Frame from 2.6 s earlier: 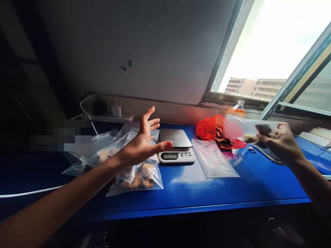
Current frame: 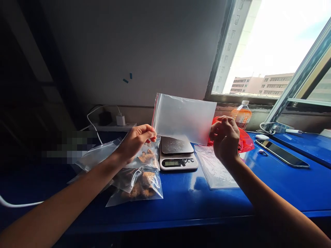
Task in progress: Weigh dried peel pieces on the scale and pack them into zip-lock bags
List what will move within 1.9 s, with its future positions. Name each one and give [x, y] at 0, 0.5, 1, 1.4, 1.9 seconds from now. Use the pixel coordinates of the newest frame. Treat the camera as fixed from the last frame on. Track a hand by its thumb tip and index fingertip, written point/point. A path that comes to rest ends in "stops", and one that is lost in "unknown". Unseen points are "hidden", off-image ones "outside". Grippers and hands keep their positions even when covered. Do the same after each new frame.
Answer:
empty clear zip-lock bag with red seal: [185, 119] [186, 168] [190, 203] [195, 195] [195, 176]
left hand: [157, 133]/[156, 137] [162, 143]/[160, 149] [172, 159]/[170, 163] [172, 157]/[172, 163] [169, 152]/[169, 157]
right hand: [223, 118]/[221, 121] [185, 143]/[187, 143] [179, 160]/[171, 153] [180, 157]/[175, 151] [192, 142]/[192, 135]

